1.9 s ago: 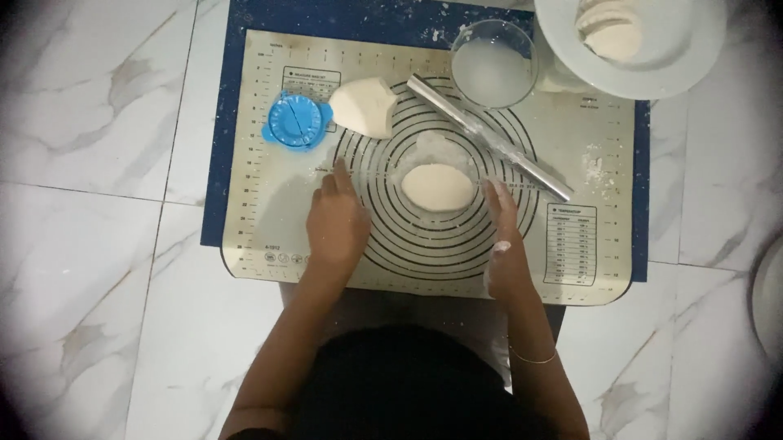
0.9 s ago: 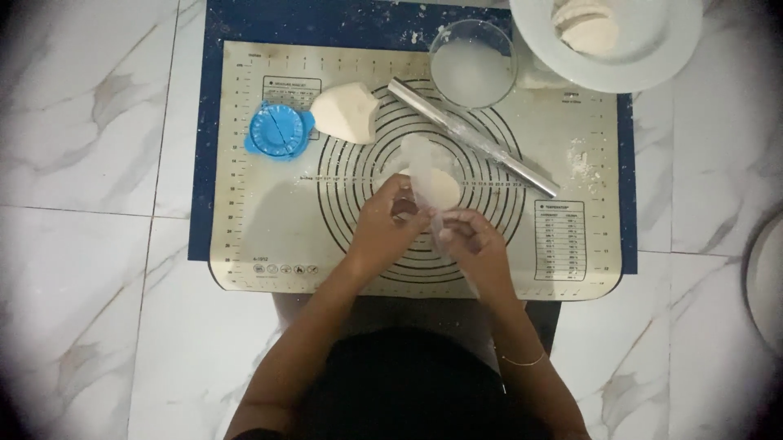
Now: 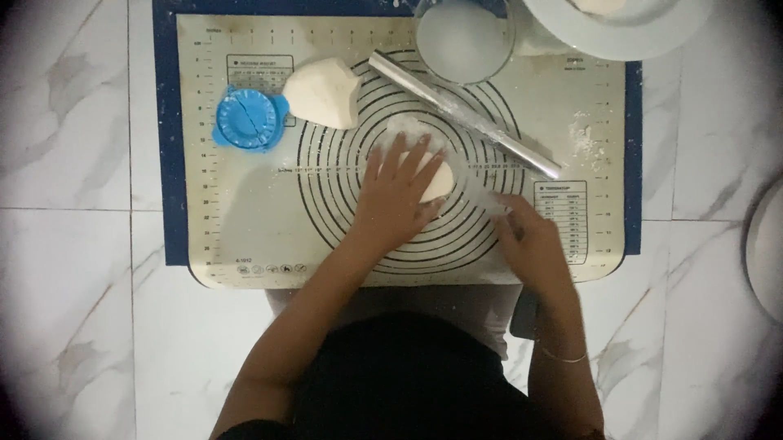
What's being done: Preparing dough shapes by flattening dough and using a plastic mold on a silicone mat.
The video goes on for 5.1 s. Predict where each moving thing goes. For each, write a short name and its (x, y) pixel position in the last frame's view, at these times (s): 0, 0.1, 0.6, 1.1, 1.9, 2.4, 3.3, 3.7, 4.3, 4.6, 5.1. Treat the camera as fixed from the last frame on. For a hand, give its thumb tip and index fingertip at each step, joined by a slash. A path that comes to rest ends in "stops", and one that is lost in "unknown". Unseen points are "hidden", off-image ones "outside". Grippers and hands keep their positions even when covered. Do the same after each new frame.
flattened oval dough piece: (431, 181) (431, 181) (431, 181) (431, 181) (431, 181) (431, 181) (431, 181) (421, 181) (418, 184) (413, 185) (412, 106)
clear plastic sheet: (467, 181) (468, 179) (450, 198) (426, 192) (408, 198) (401, 201) (466, 170) (466, 169) (465, 167) (465, 169) (409, 186)
left hand: (445, 196)/(443, 150) (446, 199)/(442, 151) (383, 167)/(392, 141) (361, 167)/(384, 157) (315, 153)/(353, 150) (318, 152)/(352, 148) (442, 180)/(423, 144) (425, 185)/(423, 152) (420, 189)/(434, 159) (422, 182)/(427, 149) (398, 87)/(407, 76)
right hand: (498, 217)/(492, 196) (509, 216)/(496, 194) (510, 225)/(501, 209) (457, 199)/(454, 186) (450, 213)/(450, 202) (430, 227)/(431, 226) (507, 209)/(508, 189) (502, 203)/(503, 186) (492, 199)/(493, 179) (483, 187)/(486, 168) (430, 112)/(434, 89)

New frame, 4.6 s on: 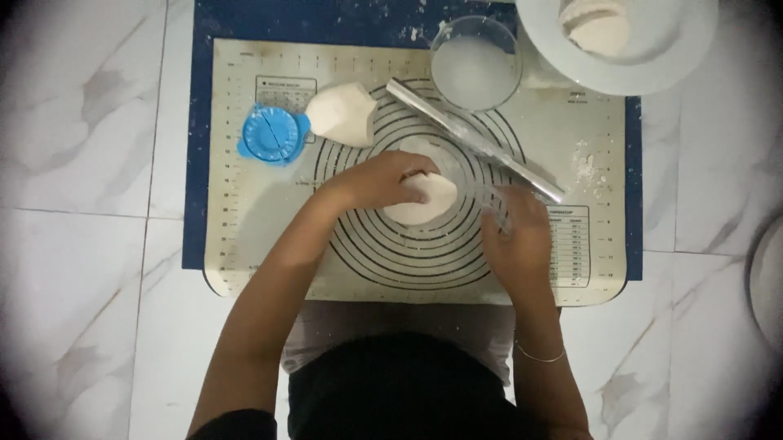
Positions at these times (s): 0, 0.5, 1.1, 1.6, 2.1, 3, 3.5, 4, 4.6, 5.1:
flattened oval dough piece: (423, 199) (424, 126) (422, 133) (423, 135) (425, 139) (384, 161) (380, 156) (396, 162) (419, 169) (441, 165)
clear plastic sheet: (472, 187) (408, 203) stops
left hand: (431, 197)/(437, 167) (413, 109)/(421, 100) (421, 122)/(422, 113) (407, 115)/(421, 113) (416, 121)/(429, 120) (346, 100)/(415, 95) (371, 117)/(400, 106) (383, 111)/(417, 99) (418, 129)/(459, 115) (302, 130)/(248, 99)
right hand: (489, 205)/(492, 187) (442, 133)/(445, 113) (427, 133)/(432, 133) (430, 131)/(435, 133) (433, 133)/(437, 135) (405, 152)/(411, 121) (360, 208)/(372, 113) (449, 147)/(457, 110) (436, 165)/(427, 130) (461, 157)/(451, 139)

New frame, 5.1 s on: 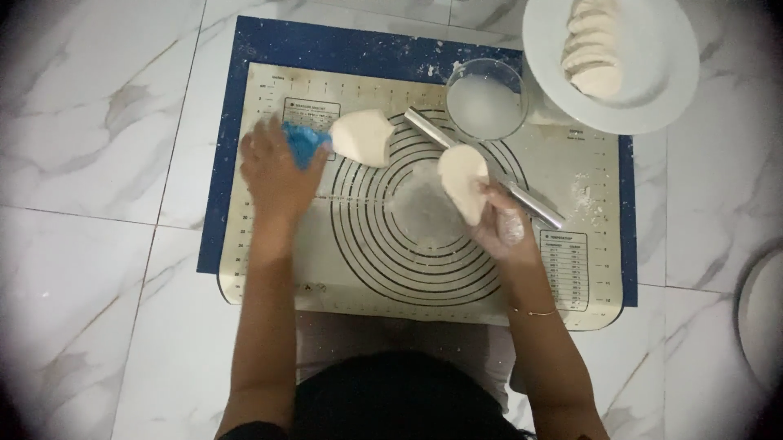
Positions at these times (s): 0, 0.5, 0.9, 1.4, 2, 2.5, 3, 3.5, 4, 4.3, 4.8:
flattened oval dough piece: (464, 181) (492, 189) (500, 189) (465, 199) (446, 196) (442, 194) (438, 180) (439, 174) stops
blue plastic dumpling mold: (302, 144) (297, 156) (406, 170) (429, 189) (435, 202) (441, 214) (437, 180) (439, 171) (441, 169) stops
left hand: (329, 146)/(281, 116) (317, 158)/(272, 136) (403, 153)/(395, 138) (435, 168)/(444, 164) (439, 187)/(444, 163) (450, 200)/(447, 165) (439, 181)/(431, 152) (447, 178)/(436, 150) (441, 165)/(430, 148) (442, 170)/(431, 153) (443, 174)/(431, 152)
right hand: (477, 177)/(467, 161) (500, 188)/(489, 175) (507, 192)/(494, 162) (468, 204)/(466, 175) (442, 198)/(443, 169) (441, 193)/(449, 167) (445, 179)/(458, 150) (438, 166)/(460, 149) (427, 179)/(447, 146) (438, 181)/(457, 148) (442, 175)/(461, 147)

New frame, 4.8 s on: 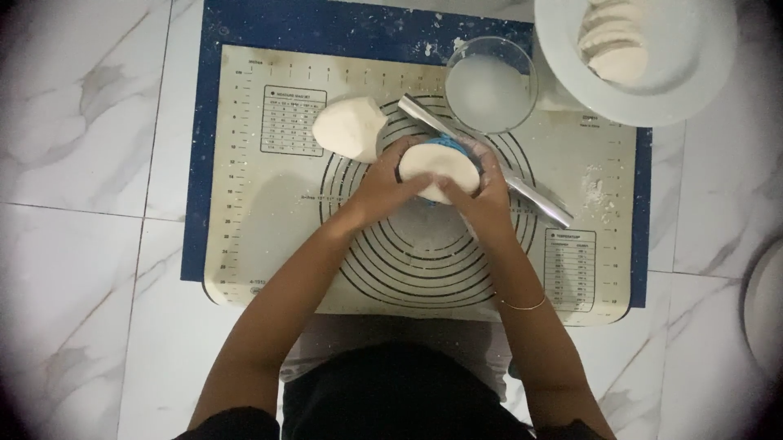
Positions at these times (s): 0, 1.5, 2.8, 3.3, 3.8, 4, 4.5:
flattened oval dough piece: (439, 171) (438, 156) (441, 193) (443, 194) (441, 193) (438, 192) (430, 188)
blue plastic dumpling mold: (442, 164) (441, 140) (432, 183) (435, 185) (433, 186) (431, 185) (422, 182)
left hand: (440, 177)/(427, 148) (412, 145)/(407, 136) (428, 225)/(442, 151) (424, 220)/(440, 163) (426, 220)/(435, 164) (427, 216)/(437, 159) (417, 213)/(429, 160)
right hand: (439, 175)/(460, 142) (445, 188)/(478, 134) (434, 227)/(447, 152) (439, 224)/(446, 155) (439, 222)/(445, 159) (439, 221)/(444, 155) (430, 220)/(439, 157)

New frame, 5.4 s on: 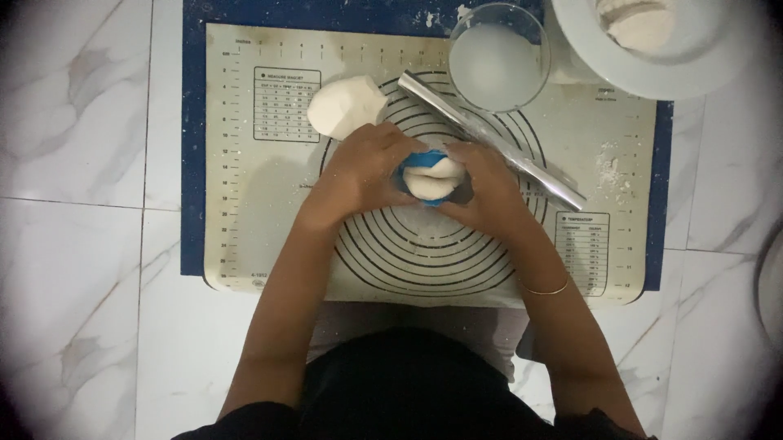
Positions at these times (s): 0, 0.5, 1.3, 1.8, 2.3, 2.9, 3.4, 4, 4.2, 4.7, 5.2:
flattened oval dough piece: (432, 178) (432, 179) (433, 177) (437, 178) (440, 180) (477, 141) (454, 153) (449, 162) (447, 161) (401, 124) (432, 150)
blue plastic dumpling mold: (425, 172) (424, 173) (424, 171) (430, 172) (431, 175) (469, 158) (444, 153) (437, 162) (437, 161) (396, 132) (424, 159)
small dough scrap: hidden hidden hidden hidden hidden hidden hidden (455, 165) (457, 164) (451, 166) (443, 148)
left hand: (418, 204)/(428, 151) (417, 204)/(426, 152) (414, 203)/(425, 153) (419, 200)/(432, 155) (423, 200)/(433, 159) (429, 155)/(434, 110) (444, 173)/(444, 134) (442, 175)/(448, 155) (439, 174)/(447, 159) (397, 143)/(407, 116) (422, 166)/(427, 135)
right hand: (429, 204)/(447, 152) (428, 203)/(446, 154) (428, 201)/(446, 155) (428, 197)/(449, 156) (432, 196)/(456, 160) (474, 168)/(475, 145) (436, 190)/(471, 140) (449, 177)/(457, 151) (451, 172)/(460, 153) (467, 155)/(465, 145) (429, 221)/(461, 128)

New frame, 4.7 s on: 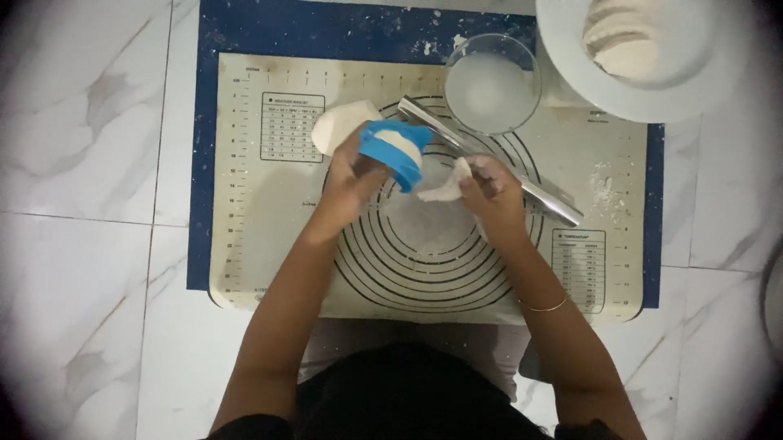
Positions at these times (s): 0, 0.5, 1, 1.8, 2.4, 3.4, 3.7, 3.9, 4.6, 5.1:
flattened oval dough piece: (399, 145) (428, 169) (431, 172) (435, 177) (438, 170) (430, 155) (423, 151) (413, 152) (419, 171) (411, 150)
blue plastic dumpling mold: (394, 153) (420, 178) (434, 203) (425, 185) (429, 179) (423, 165) (416, 156) (406, 154) (406, 167) (399, 157)
small dough scrap: (448, 185) (439, 167) (429, 148) (429, 148) hidden hidden hidden hidden hidden hidden
left hand: (395, 163)/(404, 138) (419, 185)/(423, 156) (435, 206)/(443, 184) (421, 187)/(430, 162) (430, 179)/(437, 165) (415, 163)/(423, 149) (404, 154)/(410, 149) (396, 154)/(405, 142) (404, 166)/(412, 151) (395, 153)/(405, 141)
right hand: (462, 174)/(461, 165) (425, 237)/(455, 149) (415, 233)/(435, 174) (423, 220)/(450, 182) (420, 214)/(446, 170) (421, 205)/(443, 178) (423, 198)/(431, 191) (429, 195)/(431, 193) (394, 208)/(405, 151) (392, 195)/(406, 151)

